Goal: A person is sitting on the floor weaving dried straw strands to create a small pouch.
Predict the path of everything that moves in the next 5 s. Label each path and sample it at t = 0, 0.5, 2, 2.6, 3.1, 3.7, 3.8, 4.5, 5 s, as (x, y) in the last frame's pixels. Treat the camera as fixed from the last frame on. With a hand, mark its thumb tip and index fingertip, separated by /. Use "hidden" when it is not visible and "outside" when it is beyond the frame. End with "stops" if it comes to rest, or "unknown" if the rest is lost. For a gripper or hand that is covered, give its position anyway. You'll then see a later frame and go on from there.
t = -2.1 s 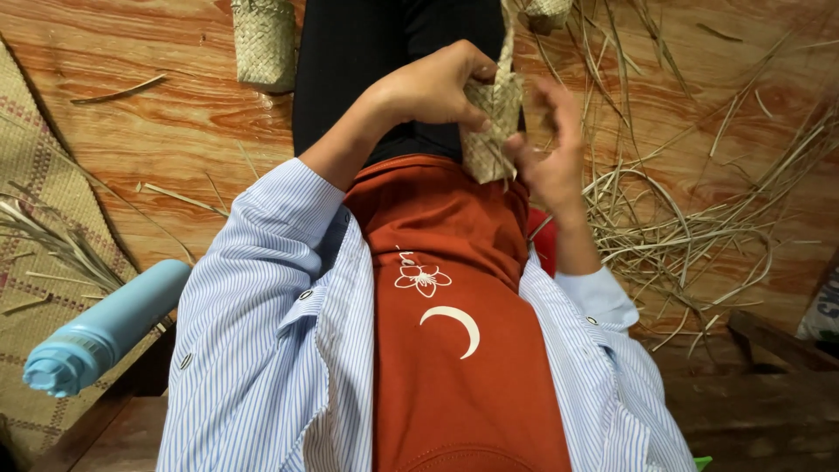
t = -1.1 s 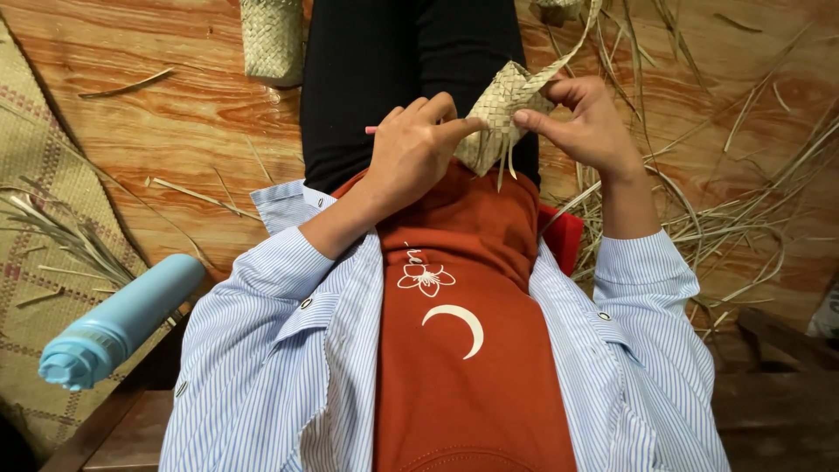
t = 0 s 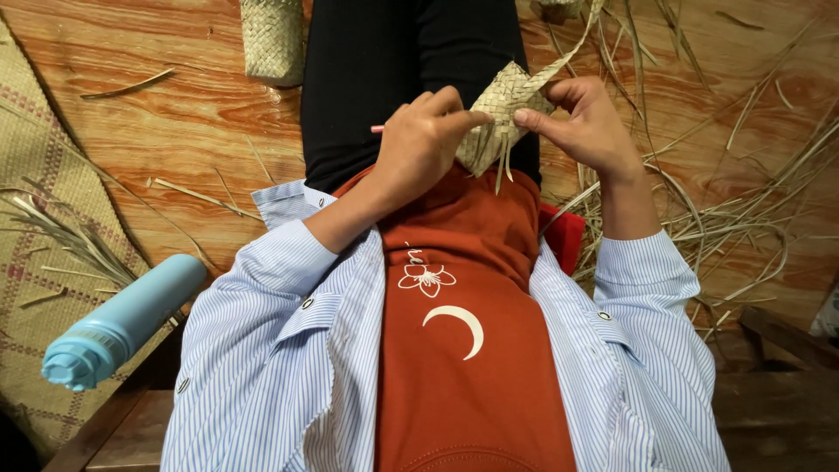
small woven straw pouch with loose strap: (498, 118) (499, 120) (499, 124) (507, 95) (509, 96) (498, 117) (498, 119) (493, 125) (493, 129)
thin pink weaving tool: (378, 128) hidden hidden hidden (444, 203) (370, 107) (375, 104) (381, 123) hidden
left hand: (467, 123)/(486, 117) (471, 129)/(482, 125) (472, 132)/(480, 133) (479, 127)/(484, 116) (480, 129)/(484, 117) (462, 104)/(471, 102) (462, 109)/(475, 105) (485, 118)/(465, 119) (482, 139)/(465, 141)
right hand: (519, 122)/(525, 120) (516, 126)/(525, 125) (513, 138)/(522, 132) (521, 104)/(539, 125) (511, 96)/(527, 110) (515, 111)/(520, 107) (512, 111)/(527, 117) (505, 123)/(512, 119) (503, 139)/(539, 143)

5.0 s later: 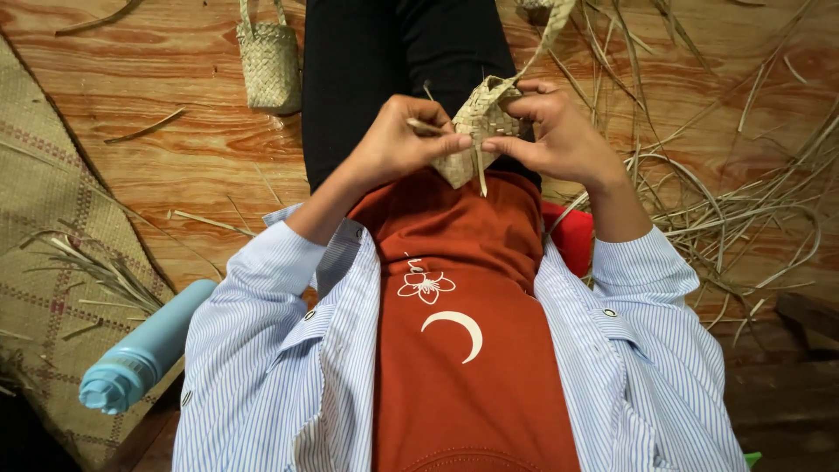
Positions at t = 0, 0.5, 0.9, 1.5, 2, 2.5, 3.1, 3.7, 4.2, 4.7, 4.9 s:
thin pink weaving tool: hidden hidden hidden hidden hidden (360, 160) (361, 172) (368, 140) stops
left hand: (466, 144)/(450, 148) (462, 130)/(443, 161) (462, 128)/(433, 163) (461, 124)/(447, 154) (468, 133)/(444, 158) (446, 150)/(464, 128) (442, 148)/(462, 133) (449, 138)/(464, 131) (460, 141)/(464, 134) (471, 140)/(462, 152) (473, 145)/(463, 138)
right hand: (488, 142)/(524, 143) (488, 147)/(502, 143) (491, 150)/(512, 143) (491, 146)/(508, 144) (492, 148)/(505, 143) (494, 135)/(513, 135) (495, 140)/(498, 137) (495, 143)/(507, 143) (498, 140)/(520, 148) (492, 147)/(508, 150) (491, 145)/(516, 148)

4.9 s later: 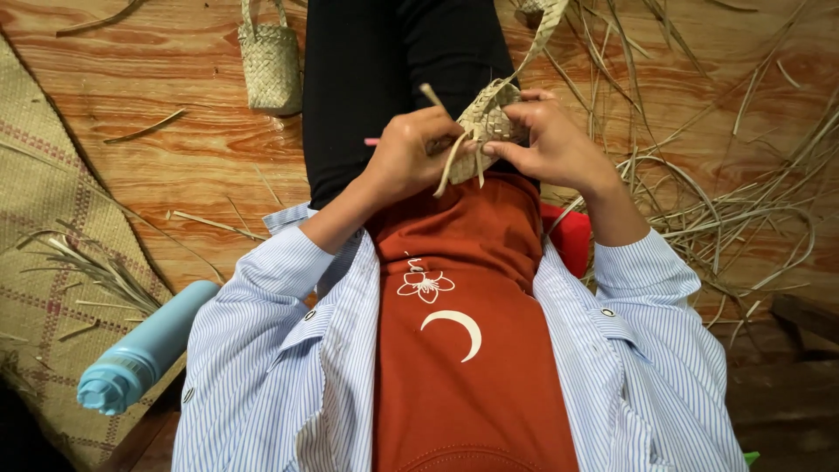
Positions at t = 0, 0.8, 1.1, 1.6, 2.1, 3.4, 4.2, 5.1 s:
small woven straw pouch with loose strap: (482, 131) (481, 127) (481, 127) (486, 129) (483, 144) (469, 148) (472, 150) (481, 153)
left hand: (472, 148)/(463, 141) (480, 152)/(447, 151) (469, 133)/(461, 160) (458, 151)/(444, 184) (484, 150)/(467, 133) (453, 149)/(450, 151) (463, 153)/(458, 148) (480, 158)/(468, 157)
right hand: (490, 148)/(514, 151) (491, 144)/(510, 147) (491, 146)/(501, 144) (503, 153)/(506, 143) (520, 142)/(511, 116) (496, 139)/(482, 129) (495, 154)/(490, 142) (499, 178)/(497, 192)

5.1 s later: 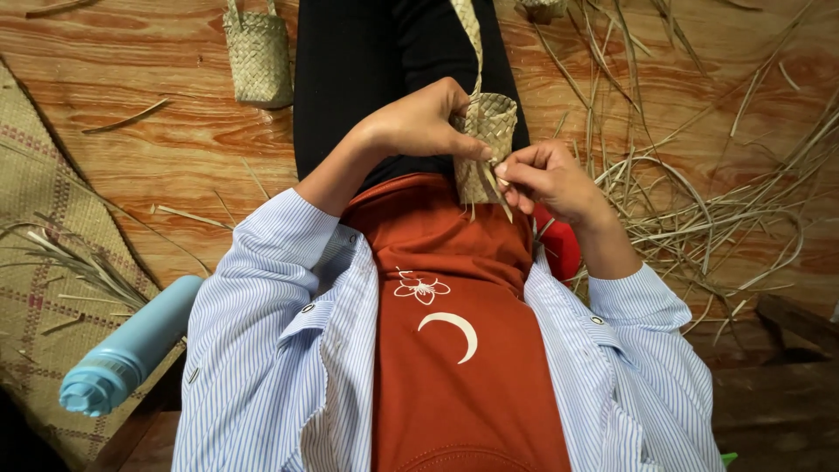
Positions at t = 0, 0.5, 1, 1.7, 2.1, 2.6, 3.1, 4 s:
thin pink weaving tool: hidden hidden hidden (390, 96) (381, 94) (369, 93) (372, 121) (376, 169)
left hand: (483, 153)/(471, 152) (487, 131)/(450, 131) (484, 128)/(473, 97) (475, 126)/(502, 122) (487, 108)/(472, 110) (461, 116)/(479, 103) (477, 113)/(452, 116) (467, 175)/(482, 160)
right hand: (501, 174)/(499, 188) (501, 167)/(512, 151) (493, 134)/(493, 127) (479, 125)/(486, 114) (491, 128)/(492, 119) (485, 135)/(488, 124) (490, 132)/(497, 123) (512, 159)/(520, 104)

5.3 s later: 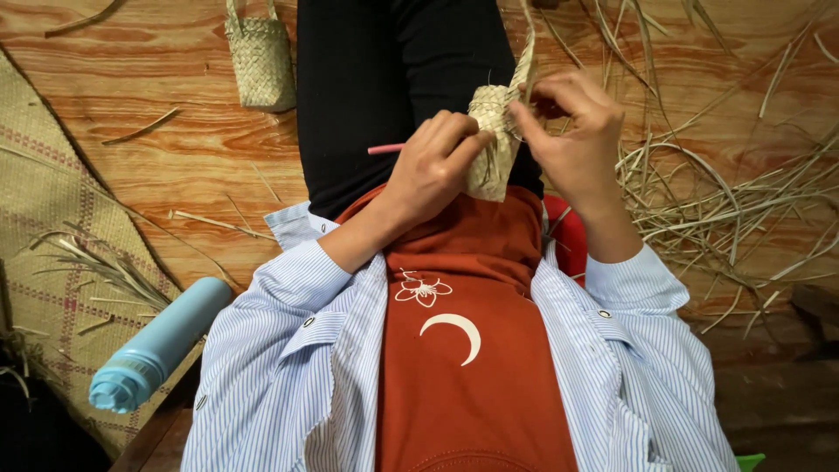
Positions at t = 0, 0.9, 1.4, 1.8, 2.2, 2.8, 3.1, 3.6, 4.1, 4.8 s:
thin pink weaving tool: (387, 149) (396, 167) (401, 176) (404, 171) (410, 172) (411, 170) (375, 179) hidden hidden hidden
left hand: (480, 148)/(490, 133) (484, 170)/(502, 147) (472, 160)/(496, 133) (475, 163)/(499, 135) (472, 173)/(504, 145) (478, 175)/(504, 147) (449, 170)/(472, 142) (496, 112)/(501, 114) (494, 110)/(499, 110) (480, 122)/(498, 84)
right hand: (517, 103)/(526, 95) (524, 134)/(521, 120) (527, 127)/(529, 117) (533, 135)/(534, 132) (543, 139)/(547, 138) (535, 146)/(548, 139) (531, 141)/(535, 134) (503, 135)/(508, 129) (504, 137)/(506, 126) (511, 128)/(525, 67)

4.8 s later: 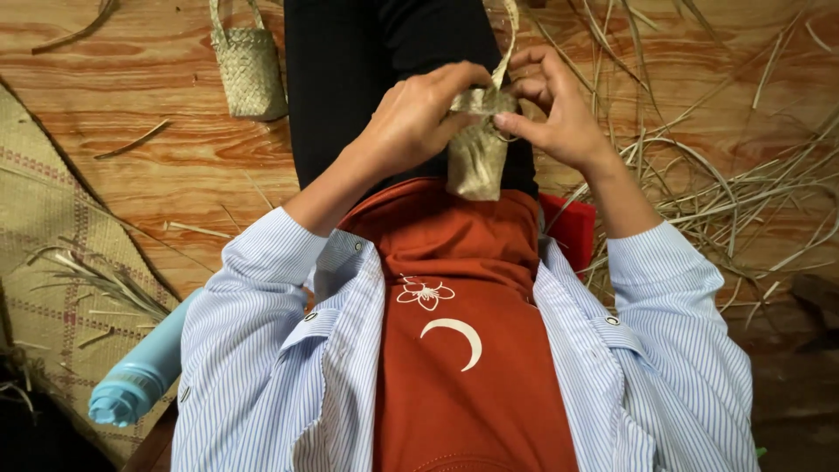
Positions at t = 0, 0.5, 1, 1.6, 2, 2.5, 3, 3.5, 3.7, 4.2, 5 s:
small woven straw pouch with loose strap: (480, 144) (477, 148) (476, 156) (480, 158) (493, 145) (490, 147) (494, 149) (493, 154) (496, 156) (503, 158) (498, 151)
thin pink weaving tool: hidden (362, 109) (382, 109) (370, 128) (367, 145) (379, 157) (384, 160) hidden hidden hidden hidden
left hand: (469, 119)/(485, 81) (441, 144)/(455, 131) (456, 143)/(464, 136) (450, 151)/(455, 139) (446, 173)/(448, 156) (463, 178)/(453, 163) (453, 182)/(455, 173) (478, 168)/(471, 173) (471, 171)/(469, 174) (463, 167)/(462, 174) (466, 150)/(464, 157)
right hand: (502, 123)/(513, 61) (486, 134)/(468, 65) (485, 143)/(459, 77) (507, 150)/(499, 126) (515, 122)/(504, 107) (498, 141)/(506, 130) (496, 141)/(503, 135) (496, 154)/(503, 136) (500, 154)/(502, 136) (512, 144)/(526, 97) (511, 140)/(532, 98)

